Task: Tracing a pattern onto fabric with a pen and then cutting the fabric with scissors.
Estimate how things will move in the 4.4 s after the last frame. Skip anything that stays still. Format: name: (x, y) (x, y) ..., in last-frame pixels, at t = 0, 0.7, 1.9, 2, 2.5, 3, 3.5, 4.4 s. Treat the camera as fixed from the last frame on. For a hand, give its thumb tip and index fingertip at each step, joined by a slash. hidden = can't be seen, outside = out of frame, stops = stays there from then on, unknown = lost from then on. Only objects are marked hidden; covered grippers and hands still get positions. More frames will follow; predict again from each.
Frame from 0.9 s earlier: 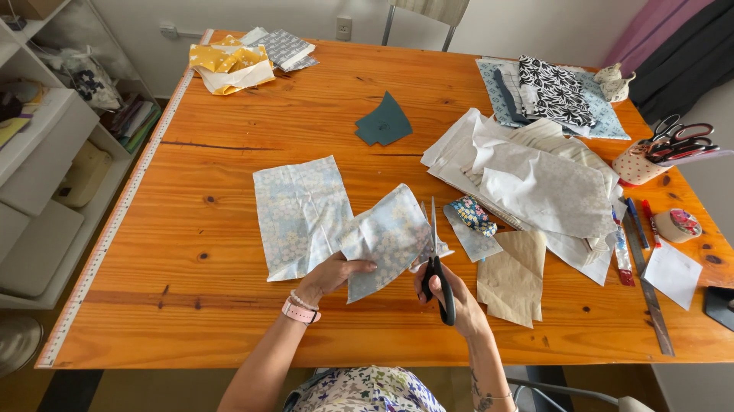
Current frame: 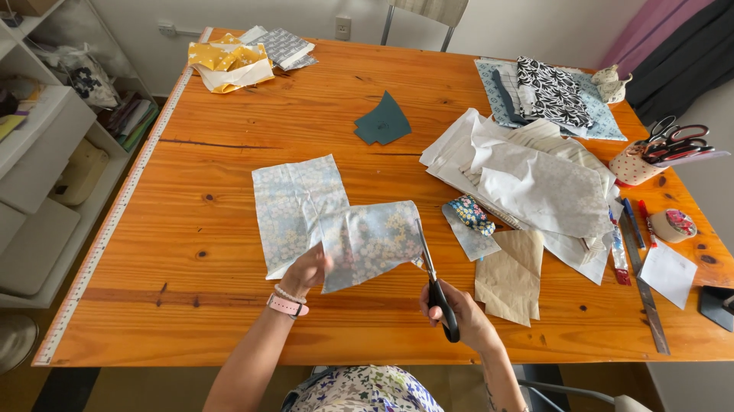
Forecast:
black-handled scissors: (434, 282) (432, 279) (422, 282) (421, 282) (417, 283) (416, 280) (420, 276) (414, 269)
pale blue floral fabric piece: (370, 241) (367, 232) (364, 237) (363, 235) (360, 219) stops
left hand: (329, 257)/(343, 227) (324, 253)/(363, 238) (349, 256)/(354, 254) (343, 254)/(350, 249) (343, 216)/(348, 199) (338, 209)/(345, 203) (345, 208)/(336, 229) (340, 205)/(344, 216)
right hand: (434, 295)/(422, 302) (433, 303)/(410, 293) (415, 306)/(407, 306) (413, 308)/(408, 303) (407, 309)/(403, 304) (405, 306)/(401, 301) (409, 301)/(401, 294) (402, 293)/(399, 291)

